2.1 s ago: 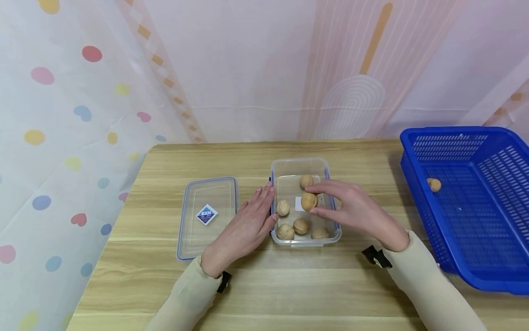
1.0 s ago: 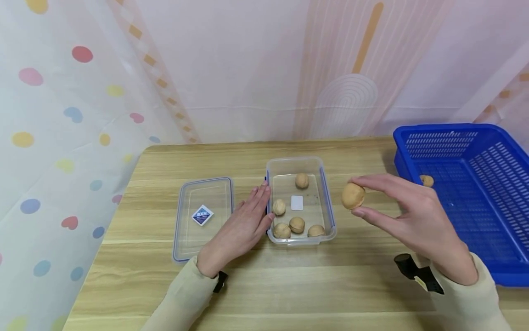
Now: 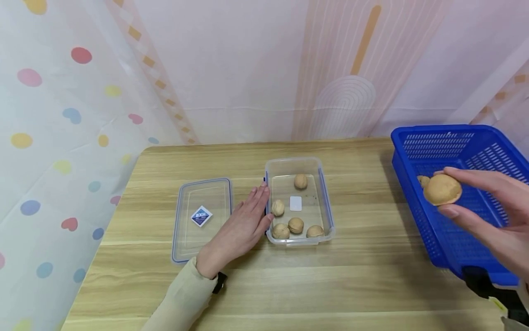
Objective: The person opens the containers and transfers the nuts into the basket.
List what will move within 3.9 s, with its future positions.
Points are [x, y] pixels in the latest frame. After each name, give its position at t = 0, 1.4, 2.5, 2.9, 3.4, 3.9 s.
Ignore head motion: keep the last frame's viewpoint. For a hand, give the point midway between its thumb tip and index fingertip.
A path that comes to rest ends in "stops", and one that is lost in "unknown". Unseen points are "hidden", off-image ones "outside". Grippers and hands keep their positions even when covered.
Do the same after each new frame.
golden brown walnut: [442, 190] [470, 160] [443, 173] [442, 178] [440, 184] [440, 186]
right hand: [428, 185] [451, 154] [428, 170] [428, 176] [427, 181] [426, 183]

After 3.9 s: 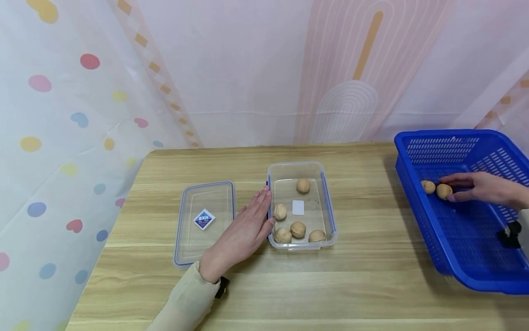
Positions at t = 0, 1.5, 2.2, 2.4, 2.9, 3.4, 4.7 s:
right hand: [430, 188] [454, 162] [445, 168] [441, 173] [419, 179] [380, 184] [304, 181]

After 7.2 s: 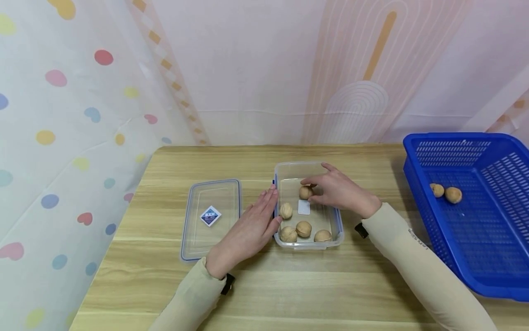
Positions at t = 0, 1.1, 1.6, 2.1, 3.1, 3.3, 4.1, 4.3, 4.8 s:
tan walnut: [306, 192] [307, 191] [306, 189] [307, 191] [322, 193] [325, 196] [364, 209] [380, 210] [430, 207]
right hand: [293, 193] [293, 191] [292, 188] [293, 190] [310, 194] [314, 196] [351, 208] [367, 210] [415, 206]

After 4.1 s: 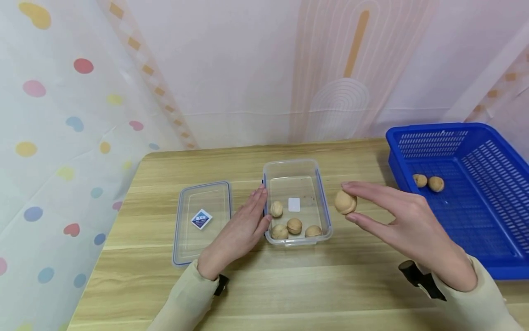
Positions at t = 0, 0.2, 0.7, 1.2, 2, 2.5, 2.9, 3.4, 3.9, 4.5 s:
tan walnut: [345, 201] [361, 202] [408, 195] [444, 178] [455, 159] [450, 165] [445, 171] [435, 183] [428, 193] [425, 197]
right hand: [334, 202] [349, 203] [394, 196] [424, 173] [439, 156] [433, 161] [428, 169] [418, 182] [411, 191] [406, 195]

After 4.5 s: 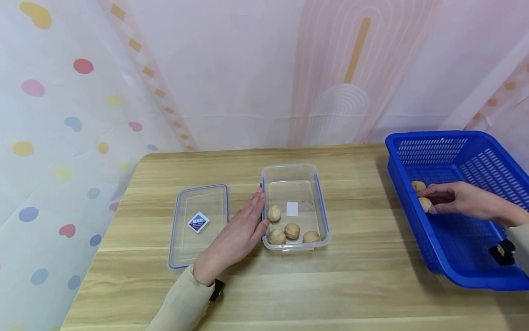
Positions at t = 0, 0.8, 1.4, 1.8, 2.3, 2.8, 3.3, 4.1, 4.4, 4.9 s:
right hand: [405, 201] [405, 203] [420, 194] [432, 178] [441, 173] [437, 178] [418, 185] [371, 192] [343, 197] [299, 202]

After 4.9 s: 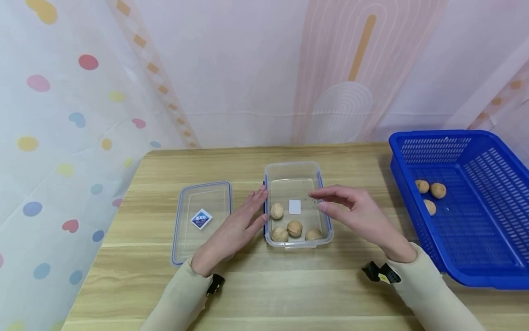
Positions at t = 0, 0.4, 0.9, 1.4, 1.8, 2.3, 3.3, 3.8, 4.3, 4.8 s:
pale walnut: [277, 211] [277, 211] [277, 211] [277, 211] [277, 211] [277, 212] [279, 208] [285, 204] [293, 203] [305, 201]
right hand: [303, 199] [283, 198] [271, 200] [264, 203] [262, 208] [262, 209] [265, 205] [272, 203] [280, 201] [292, 199]

